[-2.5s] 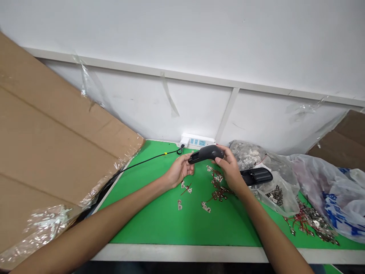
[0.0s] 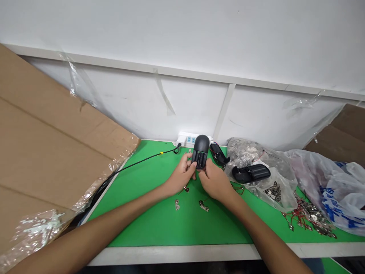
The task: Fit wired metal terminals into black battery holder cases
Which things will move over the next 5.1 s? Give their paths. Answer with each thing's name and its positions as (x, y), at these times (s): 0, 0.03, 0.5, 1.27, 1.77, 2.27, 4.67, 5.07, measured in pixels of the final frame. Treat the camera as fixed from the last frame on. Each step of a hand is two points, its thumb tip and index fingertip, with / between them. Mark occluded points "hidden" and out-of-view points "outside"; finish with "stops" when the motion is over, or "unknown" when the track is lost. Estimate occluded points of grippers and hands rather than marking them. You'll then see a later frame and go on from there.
right hand: (201, 171)/(204, 171) (201, 171)/(204, 171) (201, 171)/(203, 171) (201, 169)/(199, 169) (201, 169)/(196, 167) unknown

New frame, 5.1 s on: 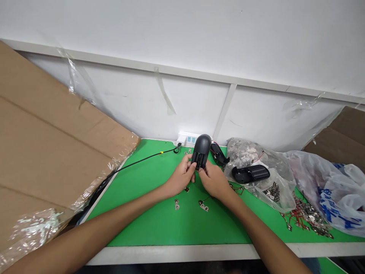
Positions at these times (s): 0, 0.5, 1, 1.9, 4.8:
left hand: (198, 163)/(198, 159) (198, 162)/(198, 158) (198, 161)/(199, 156) (193, 158)/(197, 164) (202, 173)/(206, 176)
right hand: (200, 168)/(199, 167) (200, 167)/(197, 167) (199, 166)/(198, 170) (202, 158)/(200, 169) unknown

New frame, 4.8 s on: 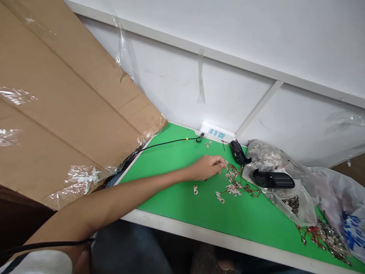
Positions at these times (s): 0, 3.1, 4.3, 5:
black battery holder case: (238, 153) (238, 153) (242, 147) (226, 155)
metal terminal with black wire: (223, 156) (225, 155) (217, 147) (202, 152)
left hand: (223, 165)/(225, 169) (226, 165)/(225, 169) (220, 149)/(226, 165) (221, 150)/(224, 162)

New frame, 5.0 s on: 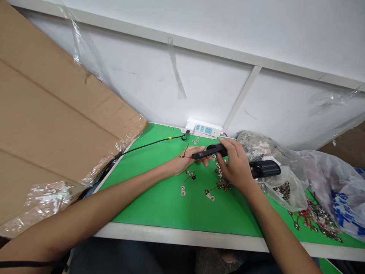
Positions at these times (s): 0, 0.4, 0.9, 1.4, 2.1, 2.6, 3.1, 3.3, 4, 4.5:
black battery holder case: (210, 151) (210, 150) (206, 140) (208, 143) (209, 143) (209, 144) (207, 141) stops
metal terminal with black wire: (185, 151) (192, 152) (195, 156) (196, 159) (196, 160) (196, 160) hidden hidden hidden hidden
left hand: (205, 146)/(211, 159) (207, 149)/(209, 149) (204, 145)/(201, 142) (206, 147)/(203, 143) (207, 147)/(204, 143) (207, 147)/(205, 144) (206, 145)/(204, 142) stops
right hand: (219, 154)/(219, 139) (218, 156)/(220, 136) (193, 189)/(188, 182) (198, 180)/(186, 181) (196, 178)/(193, 180) (193, 185)/(190, 183) (192, 184)/(188, 174) (197, 178)/(192, 173) (206, 166)/(205, 160) (214, 161)/(210, 151)

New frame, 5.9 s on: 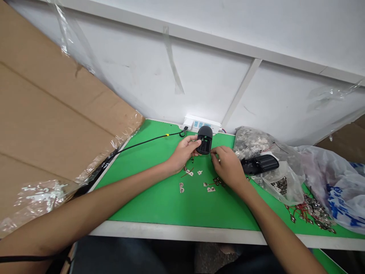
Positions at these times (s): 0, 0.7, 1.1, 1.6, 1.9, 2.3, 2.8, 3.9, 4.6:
black battery holder case: (204, 140) (205, 139) (207, 137) (205, 135) (207, 135) (209, 136) (211, 135) (213, 138) (209, 136)
left hand: (203, 141)/(201, 139) (208, 147)/(202, 140) (208, 154)/(203, 139) (206, 152)/(202, 137) (208, 153)/(203, 138) (210, 155)/(205, 139) (210, 156)/(206, 142) (212, 156)/(206, 144) (207, 147)/(202, 139)
right hand: (214, 154)/(211, 155) (215, 152)/(211, 151) (211, 156)/(207, 155) (211, 154)/(207, 151) (210, 154)/(206, 153) (211, 152)/(213, 150) (210, 153)/(218, 148) (211, 153)/(212, 154) (210, 155)/(212, 145)

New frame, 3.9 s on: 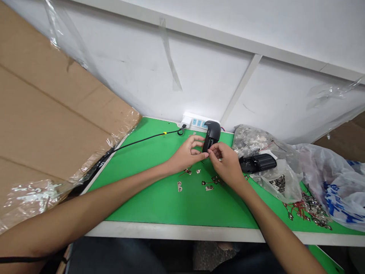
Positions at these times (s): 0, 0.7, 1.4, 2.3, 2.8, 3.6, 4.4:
left hand: (210, 155)/(204, 142) (205, 146)/(200, 137) (207, 149)/(203, 138) (207, 149)/(202, 139) (204, 151)/(203, 155) (204, 157)/(201, 160) (205, 158)/(202, 159)
right hand: (210, 152)/(210, 153) (208, 154)/(210, 144) (207, 153)/(214, 143) (209, 149)/(210, 148) (209, 151)/(210, 147) (207, 155)/(207, 151) (207, 156)/(208, 152)

